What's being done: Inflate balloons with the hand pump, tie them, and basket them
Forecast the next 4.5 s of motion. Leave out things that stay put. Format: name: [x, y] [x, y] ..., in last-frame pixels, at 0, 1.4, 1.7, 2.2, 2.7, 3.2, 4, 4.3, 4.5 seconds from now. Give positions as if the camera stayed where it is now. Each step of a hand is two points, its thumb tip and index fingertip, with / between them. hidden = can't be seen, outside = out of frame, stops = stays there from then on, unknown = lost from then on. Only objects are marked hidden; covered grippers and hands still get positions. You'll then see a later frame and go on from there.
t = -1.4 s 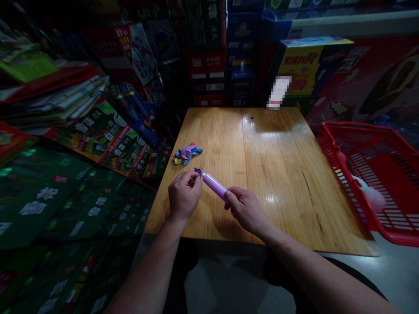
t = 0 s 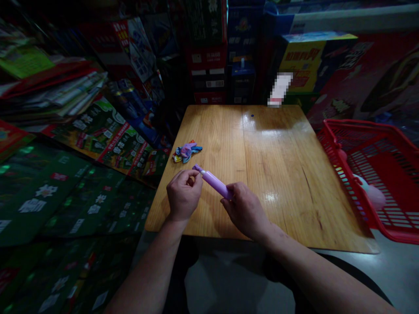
purple hand pump: [217, 185] [218, 187] [218, 187] [220, 185] [221, 183] [221, 183] [213, 176] [198, 167] [215, 174]
purple balloon: [196, 168] [190, 170] [189, 168] [188, 167] [184, 171] [188, 172] [183, 171] [164, 167] [177, 173]
left hand: [200, 176]/[201, 176] [200, 178]/[200, 175] [198, 179]/[199, 170] [201, 178]/[200, 171] [203, 181]/[201, 173] [205, 181]/[204, 173] [195, 170]/[197, 168] [181, 164]/[183, 163] [195, 172]/[196, 167]
right hand: [226, 200]/[227, 193] [226, 199]/[226, 192] [227, 199]/[228, 190] [231, 197]/[230, 187] [234, 194]/[232, 187] [235, 192]/[231, 186] [238, 178]/[234, 180] [254, 169]/[253, 171] [247, 175]/[244, 173]

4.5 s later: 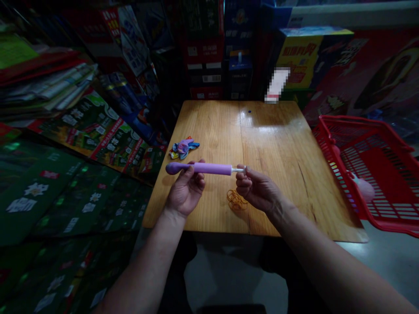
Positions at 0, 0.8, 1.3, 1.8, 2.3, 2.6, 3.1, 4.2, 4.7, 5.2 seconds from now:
purple hand pump: [213, 169] [203, 169] [224, 163] [235, 165] [225, 159] [239, 165] [233, 162] [235, 167] [235, 169] [221, 161]
purple balloon: [174, 168] [157, 167] [193, 161] [192, 161] [182, 153] [194, 156] [189, 155] [193, 161] [192, 163] [176, 159]
left hand: [193, 167]/[193, 162] [182, 163]/[185, 159] [206, 159]/[207, 155] [216, 163]/[218, 157] [208, 159]/[210, 152] [221, 162]/[221, 156] [212, 160]/[213, 153] [215, 162]/[218, 157] [215, 164]/[218, 159] [201, 159]/[205, 154]
right hand: [245, 169]/[241, 168] [233, 171]/[231, 171] [253, 169]/[253, 166] [257, 169]/[256, 163] [269, 164]/[270, 162] [264, 169]/[262, 166] [271, 164]/[270, 162] [259, 170]/[259, 166] [260, 172]/[259, 168] [267, 167]/[269, 164]

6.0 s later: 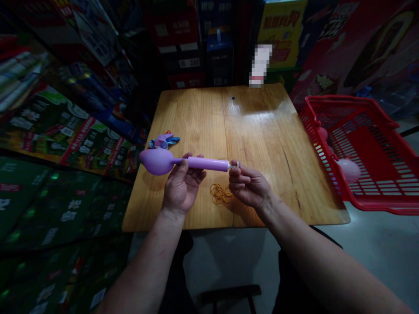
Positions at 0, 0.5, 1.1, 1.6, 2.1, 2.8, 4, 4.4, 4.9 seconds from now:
purple hand pump: [208, 164] [200, 161] [188, 157] [202, 161] [205, 164] [205, 163] [203, 161] [195, 158] [189, 156]
purple balloon: [157, 161] [142, 160] [128, 157] [154, 157] [151, 161] [156, 160] [147, 156] [129, 161] [136, 155]
left hand: [186, 161]/[191, 155] [174, 158]/[179, 151] [164, 156]/[173, 150] [174, 156]/[182, 151] [183, 161]/[188, 153] [183, 160]/[190, 155] [182, 159]/[187, 153] [169, 156]/[175, 149] [166, 154]/[172, 149]
right hand: [235, 166]/[235, 163] [240, 162]/[240, 158] [243, 159]/[244, 156] [237, 162]/[236, 158] [233, 166]/[230, 163] [233, 165]/[231, 162] [233, 164]/[230, 160] [242, 159]/[238, 157] [244, 157]/[241, 154]

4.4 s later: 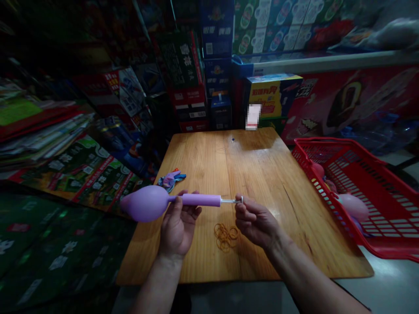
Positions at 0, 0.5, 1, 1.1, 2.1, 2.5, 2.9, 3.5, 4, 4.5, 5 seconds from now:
purple hand pump: [202, 200] [197, 198] [210, 203] [198, 199] [210, 204] [203, 204] [197, 201] [204, 203] [209, 204] [204, 257] outside
purple balloon: [146, 204] [152, 199] [160, 202] [151, 198] [163, 199] [150, 206] [149, 201] [156, 198] [158, 203] [114, 272] hidden
left hand: [179, 198]/[184, 191] [177, 197]/[182, 191] [188, 200]/[192, 194] [180, 198]/[184, 192] [190, 202]/[194, 195] [181, 201]/[186, 194] [176, 198]/[182, 193] [182, 200]/[187, 193] [189, 202]/[195, 196] [174, 259]/[180, 242] unknown
right hand: [243, 201]/[240, 198] [245, 199]/[242, 196] [240, 203]/[236, 200] [244, 200]/[241, 197] [235, 204]/[232, 201] [239, 203]/[236, 201] [242, 201]/[239, 198] [241, 204]/[237, 200] [236, 207]/[233, 203] [261, 256]/[257, 250] outside

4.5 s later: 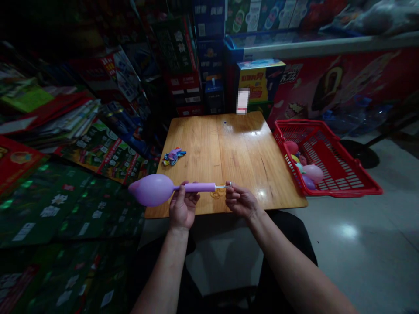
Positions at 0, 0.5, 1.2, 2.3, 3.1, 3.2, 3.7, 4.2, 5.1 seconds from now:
purple hand pump: [200, 188] [192, 232] [182, 242] [206, 221] [197, 234] [185, 234] [198, 233] [196, 229] [188, 225]
purple balloon: [153, 190] [116, 245] [92, 264] [135, 226] [110, 254] [99, 248] [109, 249] [108, 243] [83, 254]
left hand: [183, 187]/[186, 182] [166, 238]/[172, 222] [156, 248]/[162, 230] [184, 223]/[185, 214] [167, 235]/[172, 221] [158, 235]/[163, 221] [167, 235]/[171, 219] [169, 232]/[172, 216] [158, 229]/[162, 213]
right hand: [232, 186]/[230, 184] [248, 227]/[245, 222] [243, 234]/[239, 228] [238, 223]/[232, 216] [242, 230]/[235, 225] [249, 228]/[242, 223] [241, 227]/[235, 221] [234, 226]/[227, 218] [241, 218]/[237, 214]

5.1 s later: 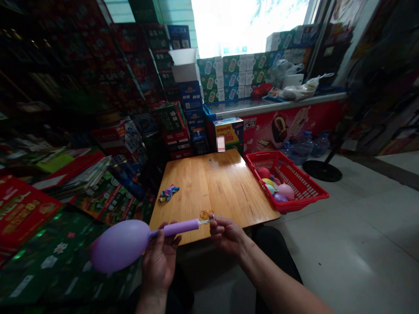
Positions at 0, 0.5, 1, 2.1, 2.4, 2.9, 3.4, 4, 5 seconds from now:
purple hand pump: [181, 227] [183, 224] [175, 225] [178, 223] [190, 223] [186, 227] [182, 227] [180, 225] [187, 225]
purple balloon: [120, 246] [123, 241] [116, 244] [120, 239] [133, 236] [133, 232] [123, 231] [123, 232] [133, 231]
left hand: [162, 230]/[164, 223] [164, 229]/[165, 221] [158, 229]/[160, 223] [161, 227]/[163, 220] [172, 225]/[174, 220] [166, 230]/[169, 224] [161, 232]/[165, 225] [158, 230]/[162, 224] [168, 228]/[170, 221]
right hand: [214, 217]/[212, 217] [215, 214]/[213, 213] [217, 211]/[216, 209] [220, 210]/[218, 209] [214, 217]/[211, 216] [208, 221]/[206, 220] [204, 221]/[202, 220] [209, 217]/[207, 215] [212, 217]/[209, 217]

